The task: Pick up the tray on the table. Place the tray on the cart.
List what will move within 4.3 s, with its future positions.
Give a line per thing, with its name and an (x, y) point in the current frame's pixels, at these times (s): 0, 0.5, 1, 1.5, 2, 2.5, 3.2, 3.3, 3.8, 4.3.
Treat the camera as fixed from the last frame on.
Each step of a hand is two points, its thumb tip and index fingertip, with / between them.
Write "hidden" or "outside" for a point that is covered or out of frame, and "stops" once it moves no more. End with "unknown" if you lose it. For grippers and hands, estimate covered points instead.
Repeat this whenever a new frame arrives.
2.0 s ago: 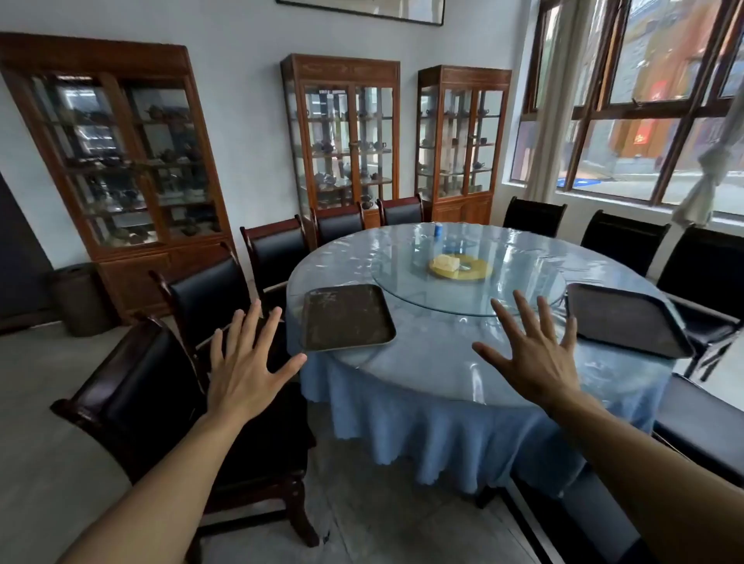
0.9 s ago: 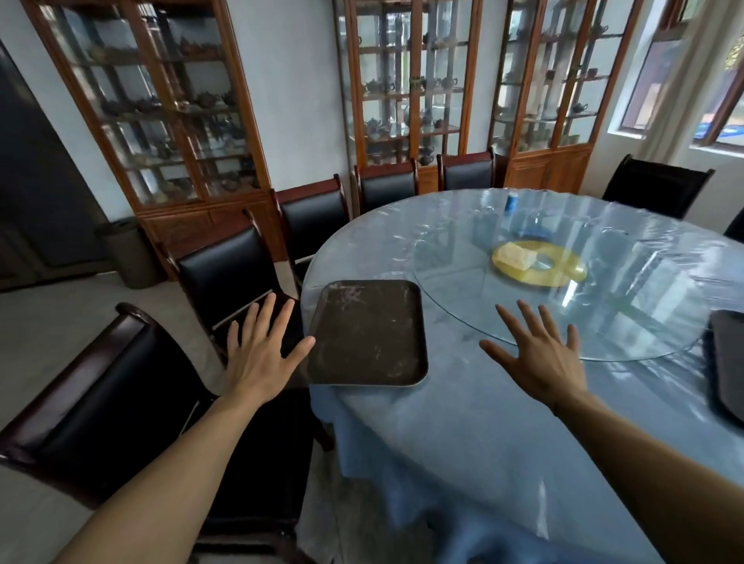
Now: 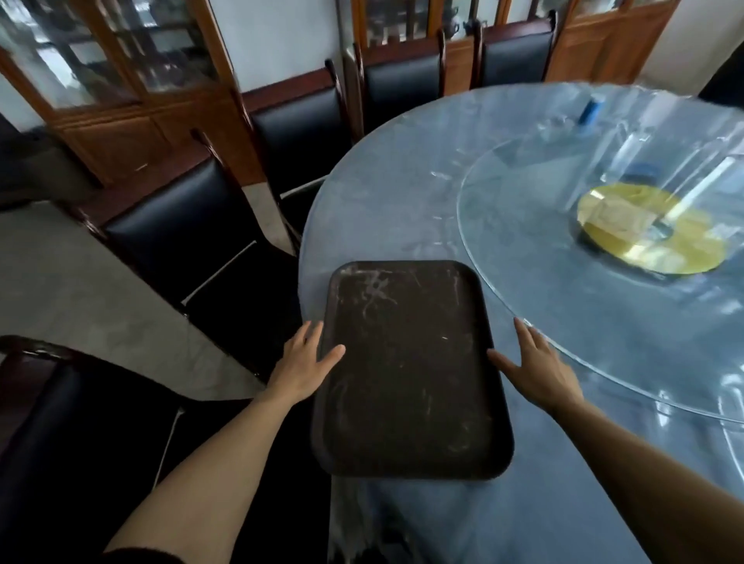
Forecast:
dark brown tray with white scuffs: (408, 361) (408, 361) (412, 357) (413, 355) (472, 369) (619, 447) outside outside hidden hidden
left hand: (342, 344)/(318, 321) (348, 326)/(320, 323) (342, 298)/(331, 328) (332, 275)/(339, 319) (390, 258)/(393, 315) (543, 292)/(521, 355) outside outside unknown
right hand: (488, 349)/(518, 319) (468, 347)/(492, 334) (481, 301)/(486, 323) (513, 295)/(498, 324) (626, 315)/(583, 342) outside unknown

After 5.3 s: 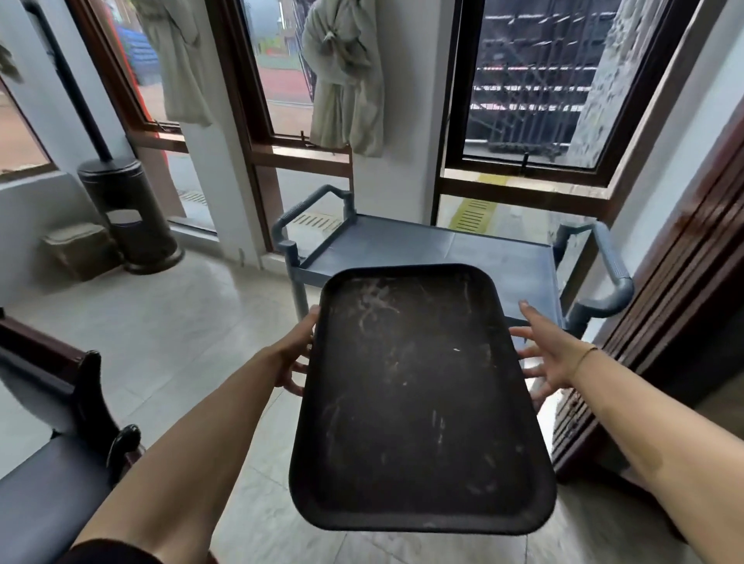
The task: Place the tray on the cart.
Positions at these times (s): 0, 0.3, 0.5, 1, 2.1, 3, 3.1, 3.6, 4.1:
dark brown tray with white scuffs: (416, 384) (417, 324) (422, 293) (420, 255) (365, 234) (364, 245) (365, 246) stops
left hand: (321, 302)/(333, 348) (333, 267)/(342, 306) (345, 243)/(347, 281) (354, 213)/(359, 245) (337, 200)/(339, 222) (339, 217)/(337, 234) (339, 219)/(337, 237) (338, 221)/(334, 237) (325, 211)/(319, 223)
right hand: (516, 298)/(499, 332) (498, 258)/(483, 290) (492, 235)/(480, 265) (481, 211)/(470, 236) (422, 214)/(415, 233) (416, 230)/(408, 242) (416, 231)/(408, 243) (413, 231)/(410, 250) (400, 219)/(410, 227)

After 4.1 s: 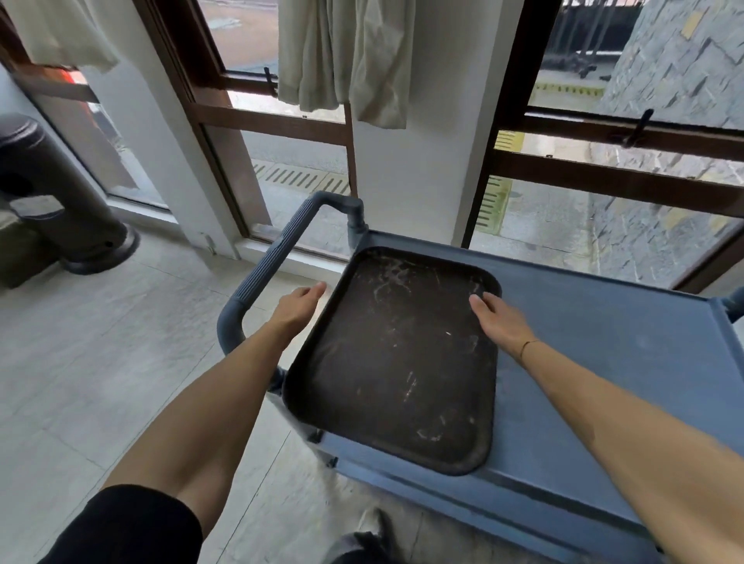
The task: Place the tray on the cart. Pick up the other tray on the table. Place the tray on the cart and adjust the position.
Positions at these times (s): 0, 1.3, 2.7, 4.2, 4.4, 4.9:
right hand: (473, 295)/(483, 295) outside unknown

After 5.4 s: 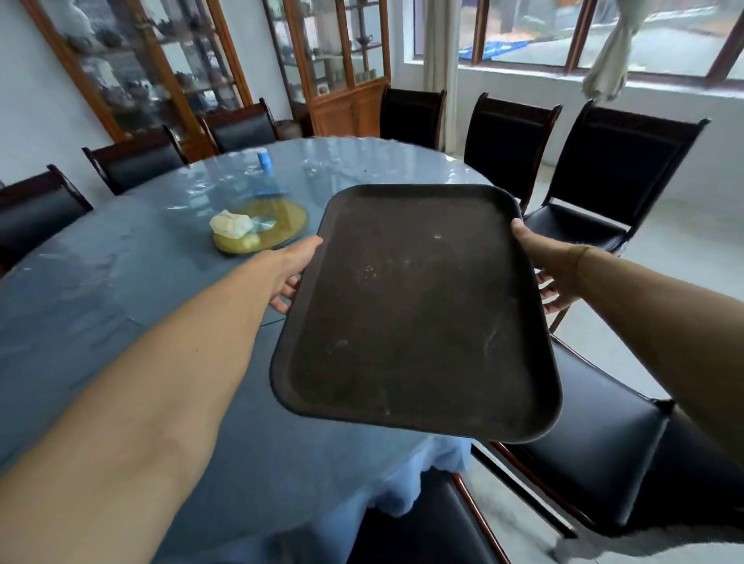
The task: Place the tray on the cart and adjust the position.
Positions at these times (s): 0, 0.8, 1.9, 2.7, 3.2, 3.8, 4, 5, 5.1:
dark brown tray: (420, 298) outside hidden hidden hidden hidden hidden hidden hidden
left hand: (325, 241)/(325, 283) (403, 318)/(373, 410) unknown
right hand: (508, 218)/(506, 275) outside unknown

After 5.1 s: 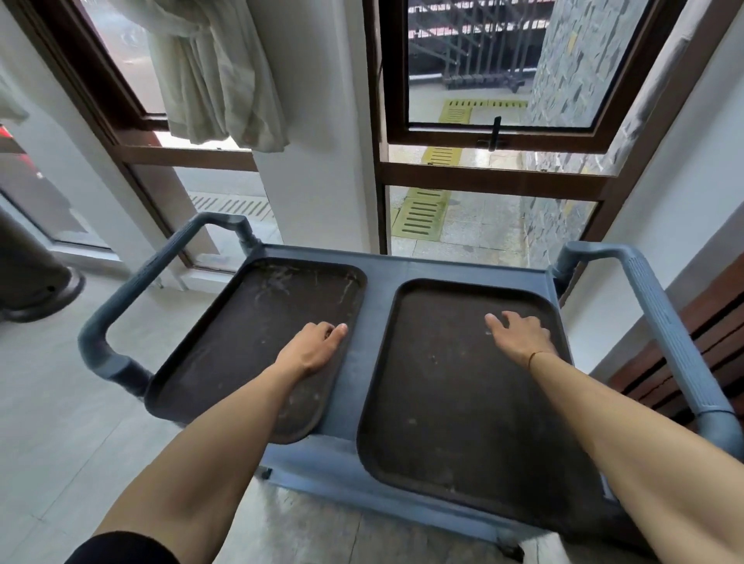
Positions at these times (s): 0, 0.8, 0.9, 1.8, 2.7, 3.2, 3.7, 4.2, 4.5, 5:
dark brown tray with white scuffs: (265, 341) (265, 341) (265, 341) (266, 331) (275, 324) stops
left hand: (338, 324)/(328, 334) (211, 394)/(220, 379) (209, 400)/(221, 382) (208, 413)/(227, 374) (217, 418)/(233, 368) (217, 415)/(232, 370) (215, 422)/(232, 374) (240, 406)/(256, 363) (314, 419)/(325, 370) (428, 471)/(426, 408)
right hand: (486, 315)/(501, 313) (282, 383)/(306, 365) (273, 394)/(297, 375) (227, 421)/(257, 380) (241, 420)/(248, 379) (240, 420)/(238, 386) (229, 443)/(242, 392) (268, 417)/(289, 374) (359, 432)/(377, 388) (483, 489)/(486, 434)

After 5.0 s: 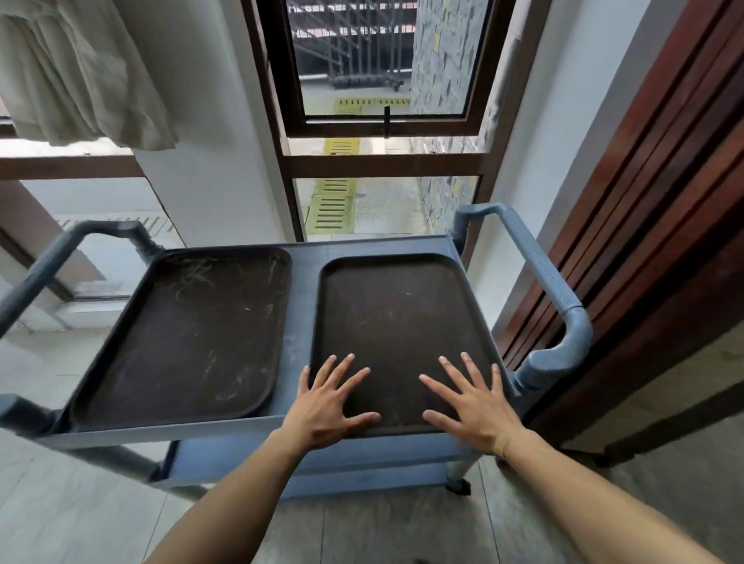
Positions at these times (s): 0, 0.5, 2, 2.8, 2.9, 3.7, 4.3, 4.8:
dark brown tray: (402, 336) (401, 335) (398, 310) (399, 311) (398, 310) (401, 310) stops
left hand: (378, 416)/(366, 366) (390, 433)/(377, 381) (384, 401)/(378, 359) (380, 405)/(384, 375) (384, 405)/(383, 374) (374, 380)/(353, 356) (382, 424)/(393, 384) (386, 422)/(390, 393)
right hand: (426, 416)/(421, 374) (430, 435)/(424, 384) (416, 405)/(411, 357) (425, 400)/(414, 372) (428, 399)/(419, 370) (430, 410)/(424, 365) (440, 410)/(424, 374) (442, 425)/(429, 385)

